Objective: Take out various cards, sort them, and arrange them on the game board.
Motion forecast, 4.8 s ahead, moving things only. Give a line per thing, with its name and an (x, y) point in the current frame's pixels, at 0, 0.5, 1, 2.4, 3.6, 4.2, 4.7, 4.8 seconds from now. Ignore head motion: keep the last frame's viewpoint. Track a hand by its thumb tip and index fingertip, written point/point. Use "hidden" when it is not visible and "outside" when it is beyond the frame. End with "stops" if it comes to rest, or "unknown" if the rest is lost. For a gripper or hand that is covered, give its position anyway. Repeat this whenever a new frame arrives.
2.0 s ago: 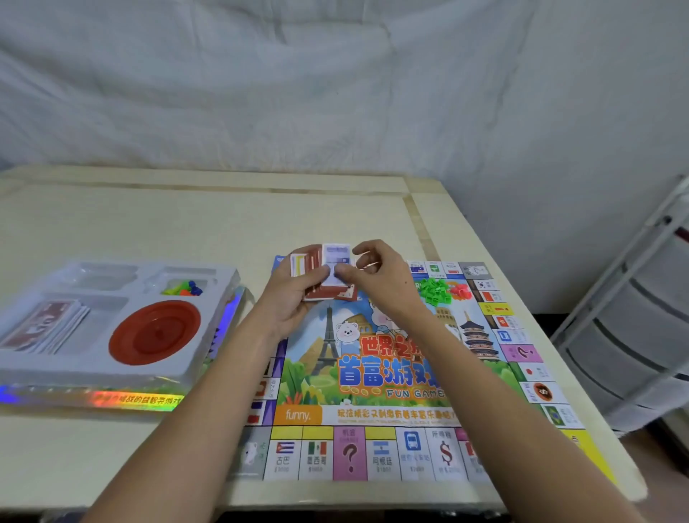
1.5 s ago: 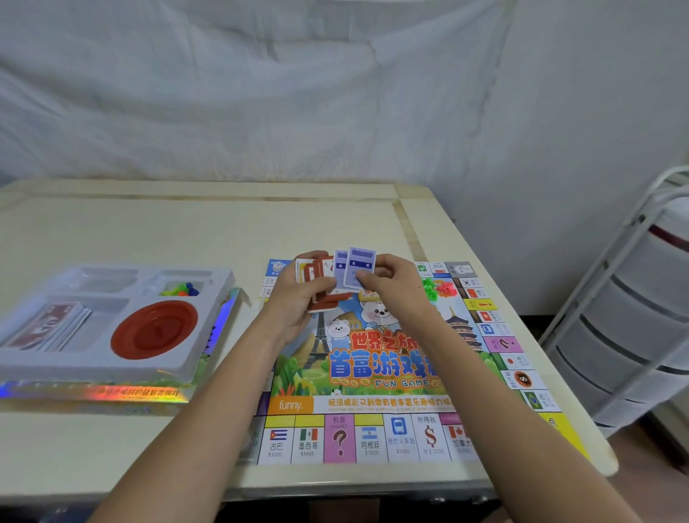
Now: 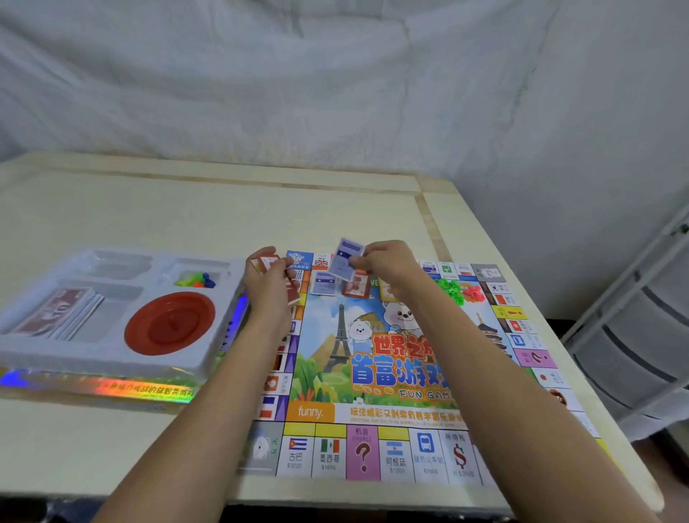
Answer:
stack of assorted game cards: (280, 278) (285, 280) (317, 279) (351, 305) (350, 296) (295, 274) (297, 279) (303, 284)
small bunch of purple cards: (346, 260) (321, 281) hidden hidden hidden (325, 282) stops
bunch of red cards: hidden hidden (328, 273) (395, 300) (382, 318) (359, 274) (354, 283) (352, 283)
left hand: (285, 268)/(276, 252) (296, 274)/(288, 257) (324, 275)/(323, 256) (364, 286)/(359, 276) (377, 296)/(368, 282) (302, 263)/(298, 247) (299, 261)/(295, 253) (296, 263)/(303, 263)
right hand: (353, 262)/(360, 269) (327, 287)/(343, 268) (342, 258)/(351, 246) (398, 303)/(394, 297) (395, 306)/(388, 306) (373, 266)/(376, 279) (375, 276)/(374, 276) (372, 276)/(368, 277)

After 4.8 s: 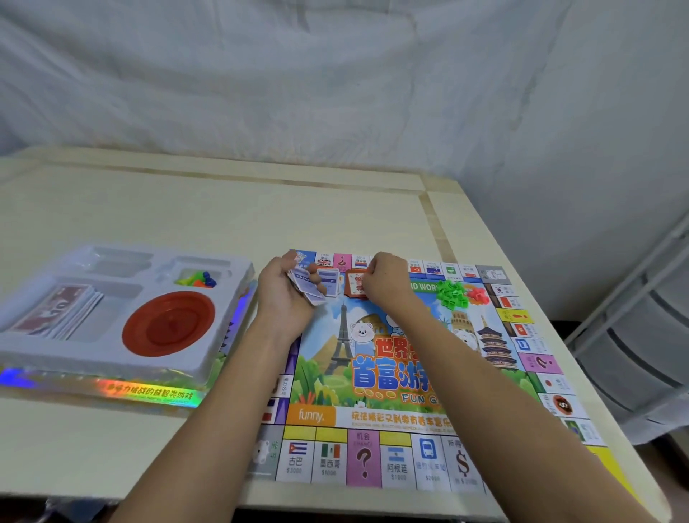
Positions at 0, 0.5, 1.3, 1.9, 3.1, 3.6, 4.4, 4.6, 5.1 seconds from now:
stack of assorted game cards: (306, 284) (369, 294) (369, 295) (352, 287) (302, 239) (312, 250) (379, 297) (380, 298) (373, 294)
bunch of purple cards: hidden hidden (405, 297) (398, 303) (326, 268) (326, 282) stops
bunch of yellow cards: hidden hidden (361, 291) (348, 280) hidden hidden (408, 293) (418, 301) (405, 319)
left hand: (299, 262)/(306, 263) (370, 285)/(384, 280) (398, 301)/(390, 286) (364, 279)/(376, 265) (315, 259)/(318, 246) (313, 266)/(315, 254) (392, 301)/(402, 288) (399, 308)/(398, 286) (390, 285)/(397, 280)
right hand: (376, 276)/(372, 277) (362, 315)/(367, 287) (406, 300)/(404, 290) (406, 308)/(403, 295) (337, 261)/(338, 255) (337, 272)/(335, 262) (411, 298)/(420, 298) (425, 305)/(424, 306) (406, 321)/(410, 329)

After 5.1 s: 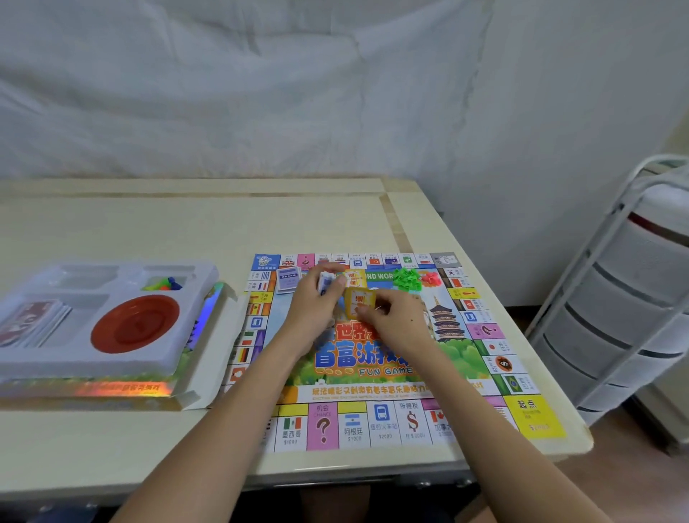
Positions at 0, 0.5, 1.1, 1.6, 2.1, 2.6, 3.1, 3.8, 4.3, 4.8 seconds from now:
stack of assorted game cards: (326, 283) (330, 284) (339, 254) (306, 237) (328, 283) (335, 282) (338, 292) (325, 310) (292, 272) (312, 276)
bunch of yellow cards: (360, 303) (360, 304) (352, 275) (351, 278) hidden hidden hidden (347, 273) stops
red game card: hidden hidden hidden hidden hidden hidden hidden hidden (300, 250) (344, 265)
left hand: (341, 273)/(347, 268) (349, 281)/(351, 273) (335, 263)/(341, 258) (312, 217)/(318, 216) (327, 287)/(334, 273) (326, 288)/(335, 278) (319, 264)/(332, 277) (318, 289)/(324, 283) (280, 259)/(282, 250) (304, 273)/(306, 263)
right hand: (359, 304)/(361, 310) (369, 293)/(374, 315) (364, 267)/(366, 265) (369, 264)/(361, 268) (337, 288)/(357, 309) (349, 286)/(348, 299) (346, 295)/(343, 299) (334, 305)/(334, 312) (301, 265)/(294, 260) (339, 271)/(335, 269)

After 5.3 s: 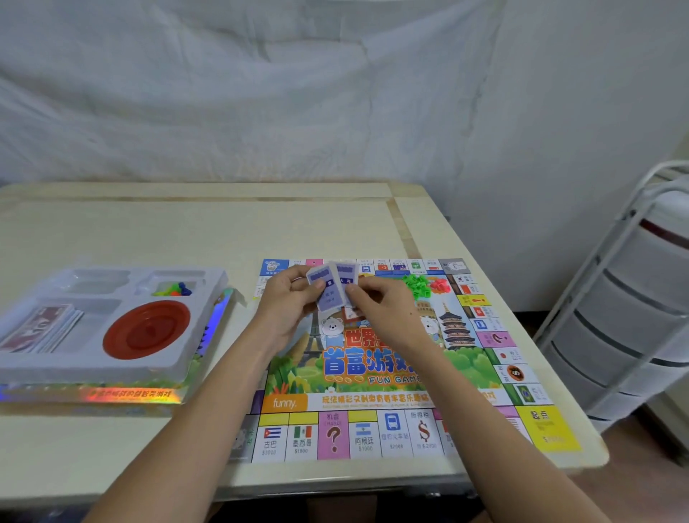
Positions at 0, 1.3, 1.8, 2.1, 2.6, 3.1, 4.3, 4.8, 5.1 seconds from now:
stack of assorted game cards: (331, 286) (272, 237) (302, 266) (325, 299) (321, 302) (291, 271) (303, 282) stops
left hand: (323, 283)/(325, 273) (268, 239)/(267, 228) (296, 266)/(297, 256) (321, 297)/(325, 285) (304, 291)/(314, 275) (279, 260)/(283, 257) (305, 297)/(315, 276) (305, 295)/(311, 285) (305, 295)/(306, 289)
right hand: (349, 284)/(345, 299) (333, 266)/(330, 259) (327, 253)/(323, 248) (343, 293)/(343, 306) (335, 299)/(336, 317) (302, 263)/(306, 265) (342, 255)/(341, 261) (352, 258)/(344, 264) (346, 268)/(351, 261)

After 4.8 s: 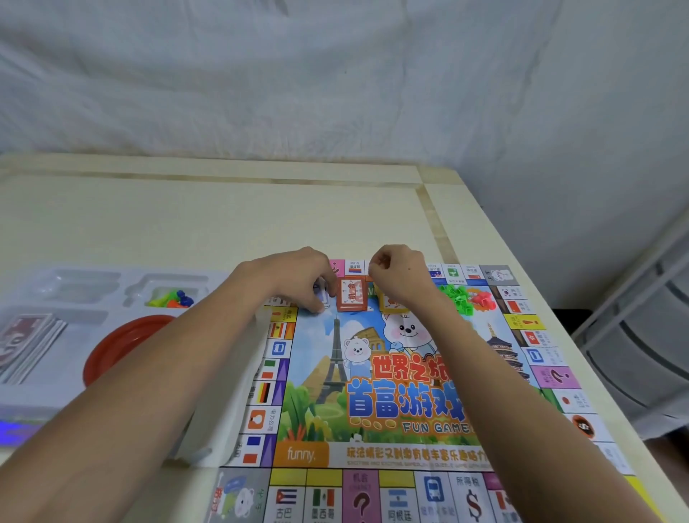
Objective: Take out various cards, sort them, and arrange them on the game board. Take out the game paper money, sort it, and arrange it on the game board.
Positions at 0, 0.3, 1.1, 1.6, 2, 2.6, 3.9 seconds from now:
bunch of yellow cards: (390, 301) (389, 297) (379, 292) (379, 292) (378, 290) (379, 289) (391, 294)
left hand: (324, 306)/(331, 293) (324, 306)/(325, 298) (314, 309)/(327, 290) (316, 306)/(328, 291) (318, 306)/(329, 276) (323, 308)/(338, 275) outside
right hand: (381, 264)/(371, 271) (373, 276)/(378, 266) (371, 301)/(381, 280) (366, 289)/(378, 280) (368, 283)/(381, 278) (365, 282)/(384, 272) (0, 331)/outside

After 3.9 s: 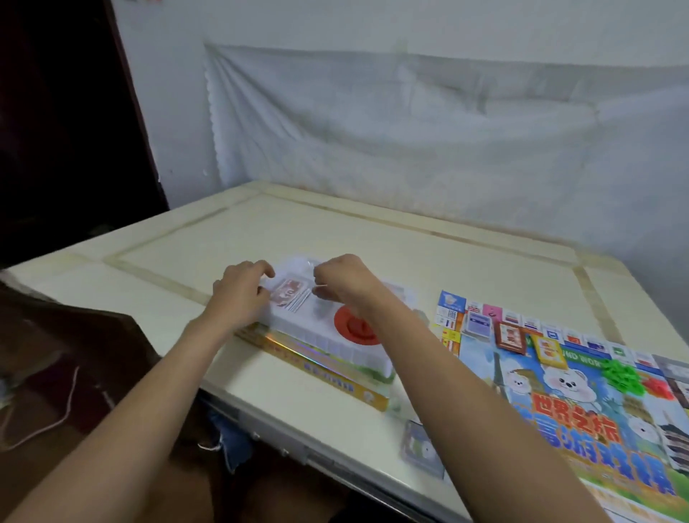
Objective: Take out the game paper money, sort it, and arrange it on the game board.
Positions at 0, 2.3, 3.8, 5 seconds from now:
stack of game paper money: (290, 292) (282, 281) (537, 371) (519, 352)
left hand: (258, 289)/(270, 276) (264, 296)/(265, 270) (542, 364)/(543, 344) (540, 345)/(548, 342)
right hand: (317, 280)/(317, 279) (292, 282)/(285, 278) (549, 381)/(542, 375) (579, 352)/(583, 342)

